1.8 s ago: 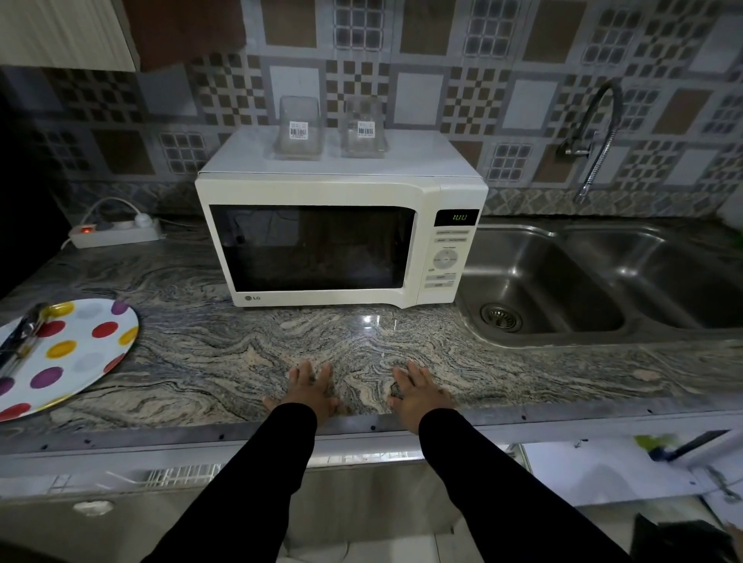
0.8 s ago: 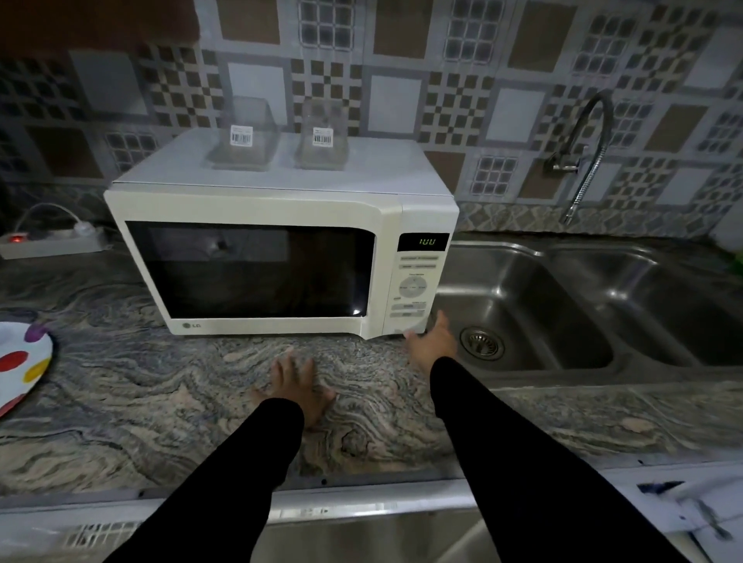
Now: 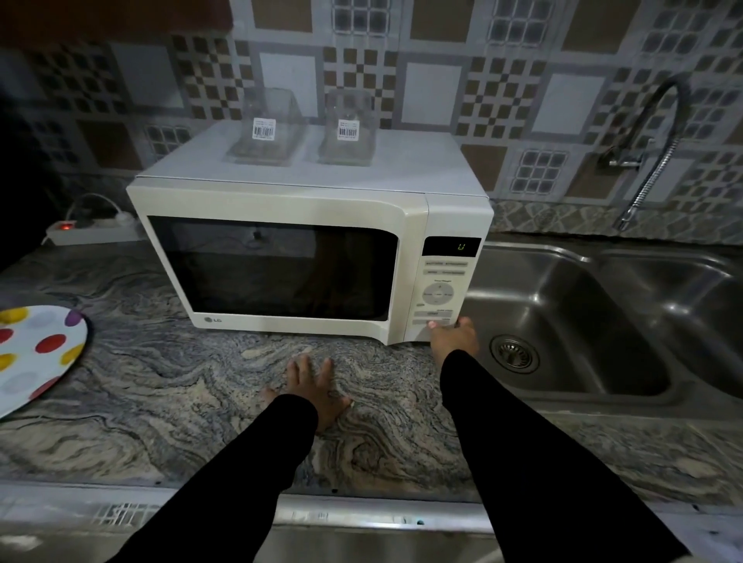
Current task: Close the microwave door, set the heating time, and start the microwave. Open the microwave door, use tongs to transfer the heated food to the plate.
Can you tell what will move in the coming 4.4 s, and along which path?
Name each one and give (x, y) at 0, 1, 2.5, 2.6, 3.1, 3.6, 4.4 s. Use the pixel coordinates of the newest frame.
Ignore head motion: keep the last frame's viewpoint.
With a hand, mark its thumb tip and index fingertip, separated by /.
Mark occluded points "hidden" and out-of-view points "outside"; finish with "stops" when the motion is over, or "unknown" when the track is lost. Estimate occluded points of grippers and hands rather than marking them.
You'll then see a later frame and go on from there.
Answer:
white microwave door with dark window: (279, 267) (279, 267) (275, 290) (262, 306) (193, 371) (74, 420) (61, 374)
left hand: (350, 395)/(327, 356) (307, 319)/(313, 296) (314, 221)/(311, 188) (300, 232)/(299, 198) (167, 293)/(183, 245) outside/(2, 306) outside
right hand: (432, 324)/(445, 324) (391, 336)/(395, 336) (363, 333)/(359, 323) (346, 306)/(346, 286) (166, 364)/(195, 323) outside outside

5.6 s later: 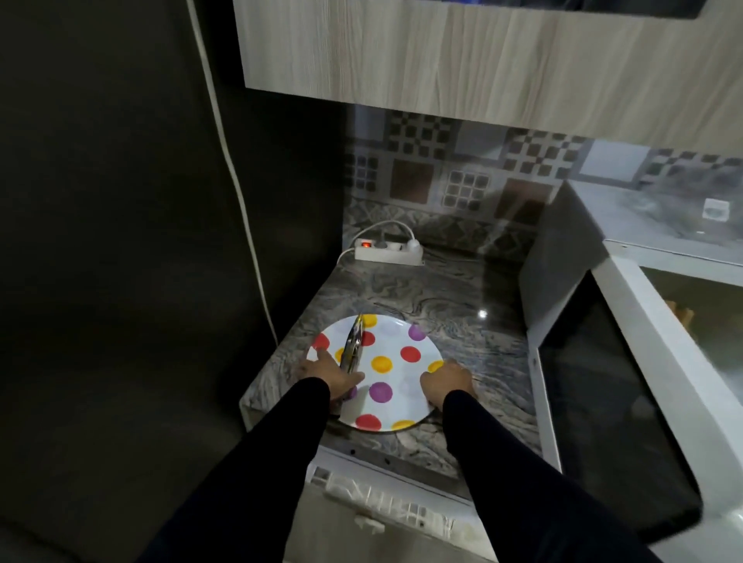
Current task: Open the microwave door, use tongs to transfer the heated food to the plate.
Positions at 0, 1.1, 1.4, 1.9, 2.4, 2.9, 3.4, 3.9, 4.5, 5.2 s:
white polka-dot plate: (377, 371) (370, 372) (365, 387) (360, 494) outside outside outside outside (660, 457) (655, 468)
metal tongs: (351, 352) (339, 338) (331, 345) (321, 425) (371, 550) outside outside (735, 466) (594, 410) (586, 417)
left hand: (363, 370)/(312, 346) (355, 364)/(312, 347) (343, 381)/(301, 357) (318, 516)/(271, 451) outside outside outside outside/(721, 493) (650, 441)/(580, 415) (630, 447)/(591, 429)
right hand: (424, 376)/(440, 372) (434, 370)/(448, 364) (437, 392)/(448, 383) (461, 540)/(461, 523) outside outside outside outside outside outside

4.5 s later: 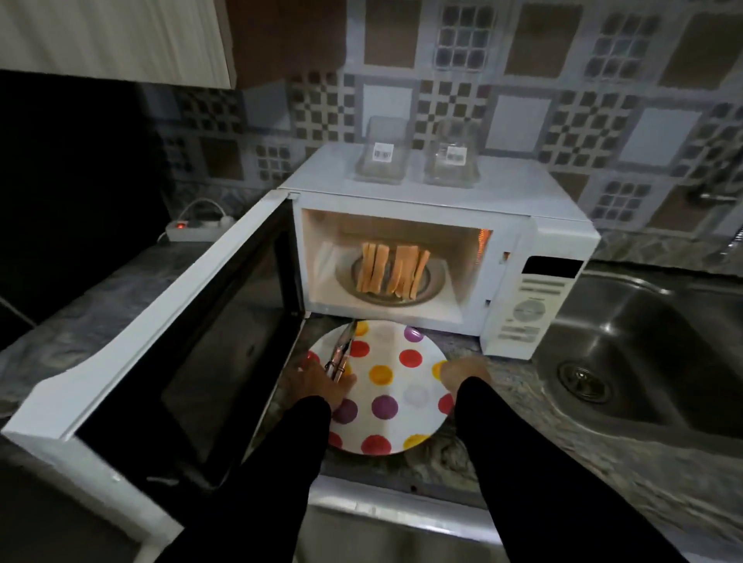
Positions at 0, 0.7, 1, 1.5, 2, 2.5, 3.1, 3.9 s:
metal tongs: (340, 353) (337, 361) (374, 325) (397, 314) (391, 309) (412, 313) (406, 295) (417, 308)
sandwich with golden crust: (407, 272) (407, 272) (407, 272) (407, 272) (407, 272) (407, 272) (410, 264) (425, 272)
left hand: (353, 371)/(307, 358) (341, 380)/(319, 370) (374, 348)/(364, 340) (376, 358)/(376, 366) (396, 371)/(393, 383) (323, 367)/(299, 353) (330, 384)/(298, 354) (324, 384)/(297, 353)
right hand: (446, 368)/(451, 373) (447, 385)/(453, 380) (376, 327)/(378, 332) (394, 298)/(389, 308) (377, 299)/(380, 314) (385, 308)/(416, 321) (388, 289)/(396, 299) (402, 292)/(414, 309)

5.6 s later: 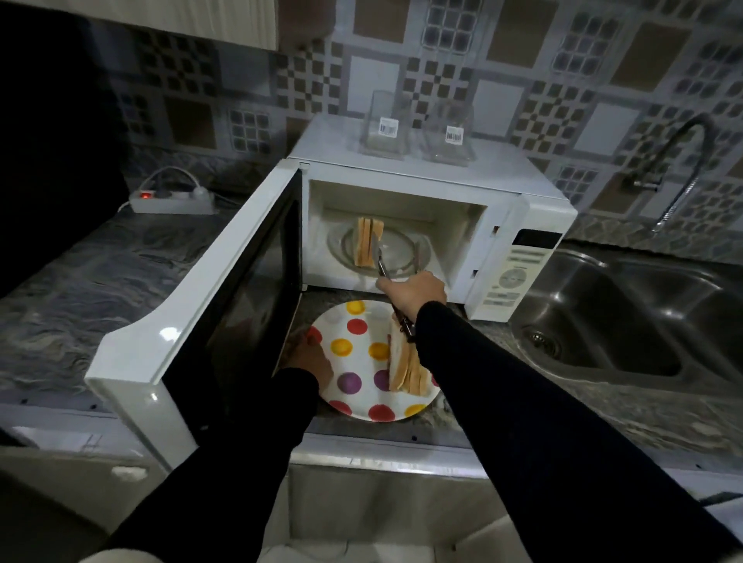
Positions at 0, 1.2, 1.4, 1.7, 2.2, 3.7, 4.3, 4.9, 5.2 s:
metal tongs: (397, 290) (374, 253) (378, 256) (380, 279) (368, 366) (396, 348) (441, 324) (412, 321) (374, 312)
sandwich with golden crust: (368, 243) (378, 232) (382, 229) (385, 247) (378, 338) (371, 356) (378, 368) stops
left hand: (321, 358)/(309, 334) (316, 334)/(301, 319) (315, 333)/(300, 319) (315, 355)/(303, 333) (314, 374)/(300, 360) (359, 320)/(362, 337) (415, 367)/(419, 375) (410, 321)/(409, 311) (364, 315)/(375, 308)
right hand: (372, 277)/(396, 290) (364, 255)/(368, 263) (370, 249)/(373, 261) (369, 267)/(377, 279) (359, 365)/(362, 381) (391, 331)/(384, 342) (439, 310)/(433, 313) (407, 305)/(397, 326) (375, 348)/(371, 345)

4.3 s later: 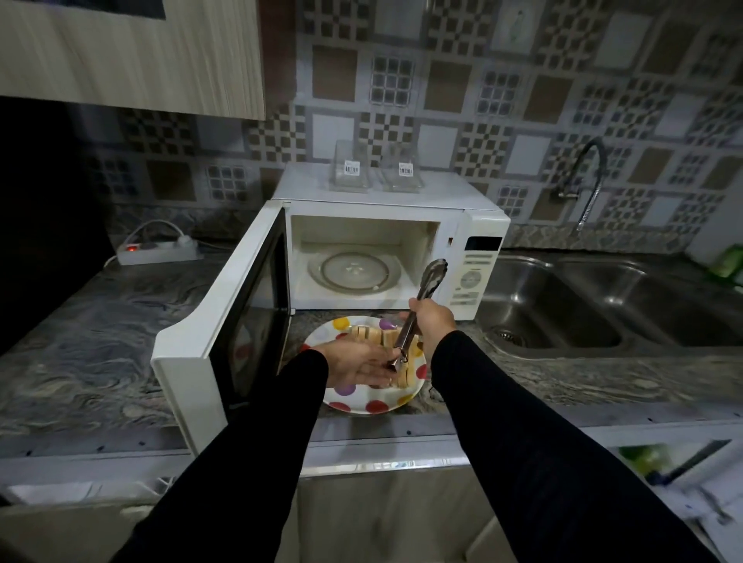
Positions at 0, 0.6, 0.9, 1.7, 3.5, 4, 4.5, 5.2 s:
white polka-dot plate: (363, 364) (363, 364) (363, 364) (363, 364) (372, 364) (391, 397) (407, 486) outside
metal tongs: (416, 316) (391, 317) (359, 315) (336, 367) (343, 373) (359, 400) (360, 488) outside
sandwich with golden crust: (406, 358) (406, 358) (406, 358) (406, 358) (406, 358) (436, 394) (463, 477) outside
sandwich with golden crust: (366, 340) (366, 340) (366, 340) (366, 340) (366, 340) (394, 390) (429, 534) outside
left hand: (399, 352)/(403, 359) (390, 317)/(389, 311) (351, 320)/(360, 313) (337, 353)/(322, 348) (309, 357)/(297, 358) unknown
right hand: (413, 305)/(408, 309) (386, 304)/(380, 321) (364, 344)/(360, 344) (337, 392)/(339, 391) (433, 378)/(430, 372) (457, 415)/(454, 404) (484, 496)/(480, 485) outside

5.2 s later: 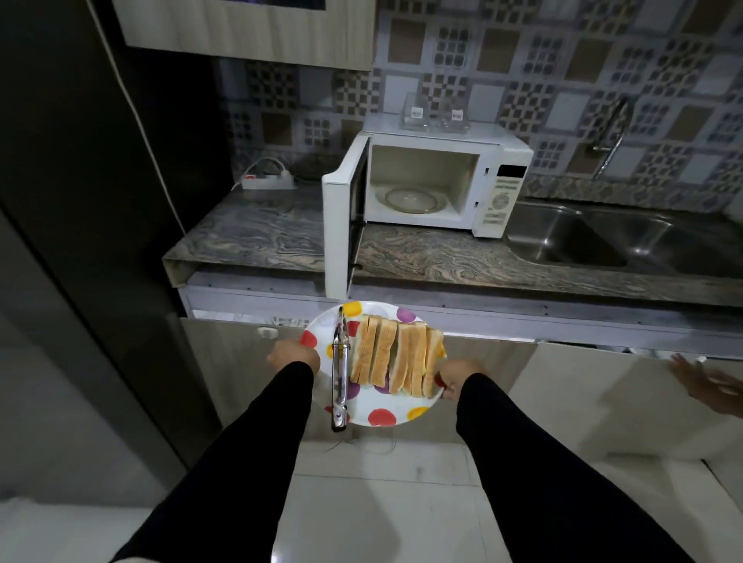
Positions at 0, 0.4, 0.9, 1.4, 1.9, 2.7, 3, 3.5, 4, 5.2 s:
white microwave door with dark window: (345, 215) (345, 215) (345, 215) (345, 215) (345, 215) (345, 215) (345, 215) (357, 197) (376, 210) (423, 192)
white polka-dot plate: (374, 363) (263, 369) (219, 302) (229, 239) (252, 235) stops
metal tongs: (340, 369) (207, 380) (160, 303) (185, 226) (209, 212) (215, 209) (212, 199) (212, 199) (212, 199) hidden
sandwich with golden crust: (417, 360) (300, 364) (249, 291) (251, 226) (270, 224) (278, 232) stops
sandwich with golden crust: (373, 351) (251, 357) (206, 287) (220, 225) (246, 221) (254, 231) stops
left hand: (297, 354)/(295, 354) (171, 355)/(168, 360) (137, 283)/(134, 296) (166, 224)/(164, 237) (198, 219)/(199, 225) (211, 231)/(213, 233) (212, 217)/(208, 224) (298, 160)/(306, 155) (359, 169)/(375, 141) (428, 166)/(424, 135)
right hand: (432, 383)/(428, 377) (331, 385)/(323, 384) (276, 317)/(276, 311) (272, 236)/(270, 232) (282, 236)/(284, 238) (292, 244)/(288, 241) (300, 214)/(305, 222) (307, 157)/(309, 148) (365, 179)/(378, 169) (454, 175)/(461, 143)

